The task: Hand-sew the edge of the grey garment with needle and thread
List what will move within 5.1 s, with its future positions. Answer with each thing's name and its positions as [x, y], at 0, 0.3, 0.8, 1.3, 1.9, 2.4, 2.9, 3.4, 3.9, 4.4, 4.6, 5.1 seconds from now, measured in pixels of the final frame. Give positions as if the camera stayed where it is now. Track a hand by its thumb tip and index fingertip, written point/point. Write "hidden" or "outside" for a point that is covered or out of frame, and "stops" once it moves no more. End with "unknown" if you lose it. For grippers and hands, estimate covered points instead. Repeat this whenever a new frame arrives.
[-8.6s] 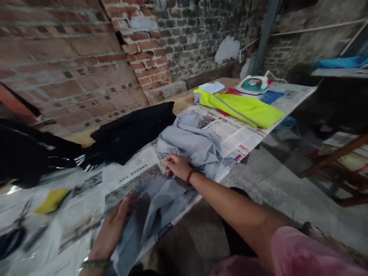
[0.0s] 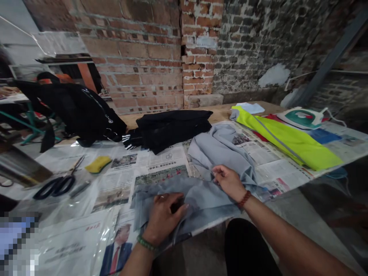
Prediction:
grey garment: [207, 180] [207, 180] [207, 180] [207, 180] [207, 180] [207, 180] [207, 180] [207, 180] [207, 180] [207, 180] [207, 180] [206, 192]
sewing needle with thread: [212, 171] [205, 154] [197, 160] [214, 148] [233, 175] [230, 176] [219, 175] [223, 189] [228, 205] [190, 190] [194, 199] [202, 180]
left hand: [186, 206]/[184, 198] [184, 200]/[184, 197] [182, 199]/[184, 200] [183, 200]/[184, 198] [219, 206]/[213, 198] [228, 201]/[227, 205] [226, 218]/[223, 215] [216, 236]/[204, 211] [190, 198]/[187, 192] [194, 193]/[192, 194] [197, 203]/[198, 202] [192, 202]/[191, 203]
right hand: [215, 174]/[212, 173] [206, 156]/[203, 157] [195, 162]/[196, 164] [216, 150]/[216, 153] [236, 175]/[234, 179] [232, 175]/[230, 177] [225, 175]/[222, 171] [225, 250]/[207, 241] [233, 208]/[227, 209] [208, 162]/[206, 161] [207, 172]/[205, 171] [206, 181]/[202, 180]

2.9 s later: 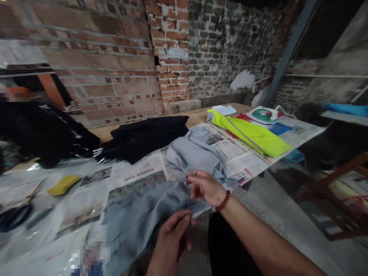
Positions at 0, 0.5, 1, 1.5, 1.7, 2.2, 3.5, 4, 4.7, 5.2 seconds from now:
grey garment: [183, 176] [183, 176] [183, 176] [183, 176] [183, 176] [172, 200] [167, 194] [166, 193] [163, 198] [169, 178]
sewing needle with thread: [187, 178] [189, 190] [193, 204] [162, 197] [165, 205] [175, 185] [186, 133] [184, 107] [161, 124] [170, 185]
left hand: [190, 216]/[192, 214] [185, 235]/[178, 214] [158, 205]/[159, 199] [165, 199]/[166, 200] [168, 208]/[170, 207] [165, 208]/[165, 209] [157, 212]/[161, 203] [155, 212]/[157, 201] [151, 223]/[153, 223] [153, 207]/[157, 211]
right hand: [191, 176]/[190, 174] [192, 246]/[175, 242] [197, 205]/[193, 207] [176, 167]/[176, 166] [177, 177]/[177, 176] [178, 185]/[175, 185] [184, 142]/[184, 142] [184, 118]/[183, 116] [163, 124]/[162, 122] [173, 185]/[173, 185]

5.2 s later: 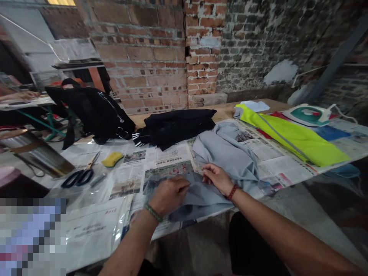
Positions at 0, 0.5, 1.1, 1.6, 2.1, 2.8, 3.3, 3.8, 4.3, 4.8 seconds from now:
grey garment: [214, 163] [211, 165] [210, 168] [210, 169] [211, 169] [210, 173] stops
sewing needle with thread: [201, 172] [189, 191] [190, 190] [188, 188] [189, 196] [188, 192] [189, 191] [231, 155] [290, 154] [321, 151]
left hand: [187, 188]/[190, 192] [189, 194]/[191, 195] [188, 194]/[191, 196] [187, 192]/[189, 194] [187, 191]/[188, 196] [186, 192]/[188, 197] [186, 192]/[188, 197] [184, 193]/[185, 199] stops
right hand: [203, 172]/[202, 171] [196, 180]/[193, 183] [197, 187]/[194, 191] [194, 190]/[188, 191] [198, 194]/[192, 187] [190, 196]/[188, 195] [195, 199]/[190, 198] [233, 157]/[230, 157] [290, 156]/[287, 155] [315, 154]/[317, 154]

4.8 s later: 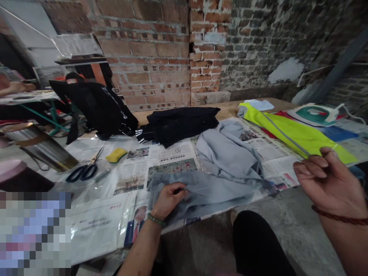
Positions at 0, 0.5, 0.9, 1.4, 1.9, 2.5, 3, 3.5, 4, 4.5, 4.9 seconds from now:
grey garment: [215, 172] [215, 172] [214, 173] [215, 173] [215, 172] [215, 173] [215, 168] [216, 166] [213, 182] [214, 174] [214, 174]
sewing needle with thread: [333, 149] [212, 198] [191, 195] [191, 193] [190, 193] [192, 186] [190, 187] [190, 177] [192, 153] [222, 125] [235, 119]
right hand: [325, 152]/[329, 152] [216, 201]/[212, 205] [193, 199]/[192, 206] [193, 197]/[192, 202] [193, 198]/[191, 202] [193, 191]/[194, 189] [190, 179]/[192, 185] [191, 172]/[192, 175] [194, 157]/[192, 155] [222, 129]/[222, 127] [236, 121]/[236, 119]

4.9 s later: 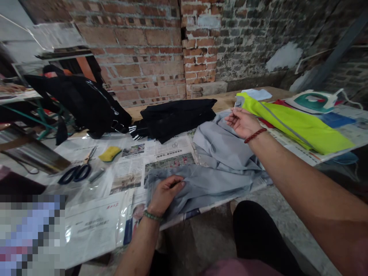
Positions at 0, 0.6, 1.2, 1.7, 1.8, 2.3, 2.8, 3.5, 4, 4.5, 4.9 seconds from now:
grey garment: [211, 168] [215, 157] [212, 166] [216, 163] [217, 163] [216, 164] [215, 163] [213, 164] [213, 165] [214, 159] [216, 160]
sewing needle with thread: [231, 110] [195, 162] hidden hidden hidden hidden hidden [191, 183] stops
left hand: [185, 183]/[185, 182] [186, 187]/[186, 181] [174, 186]/[174, 189] [165, 185]/[166, 183] [166, 182]/[168, 177] [178, 198]/[178, 187] [187, 178]/[192, 176] [188, 188]/[191, 189] [193, 188]/[194, 187] stops
right hand: [233, 112]/[233, 110] [200, 163]/[196, 164] [215, 165]/[212, 161] [225, 157]/[221, 156] [227, 157]/[223, 155] [225, 158]/[221, 157] [224, 159]/[220, 157] [222, 160]/[216, 159] [215, 161]/[206, 159] [201, 179]/[197, 182] [200, 180]/[196, 184]

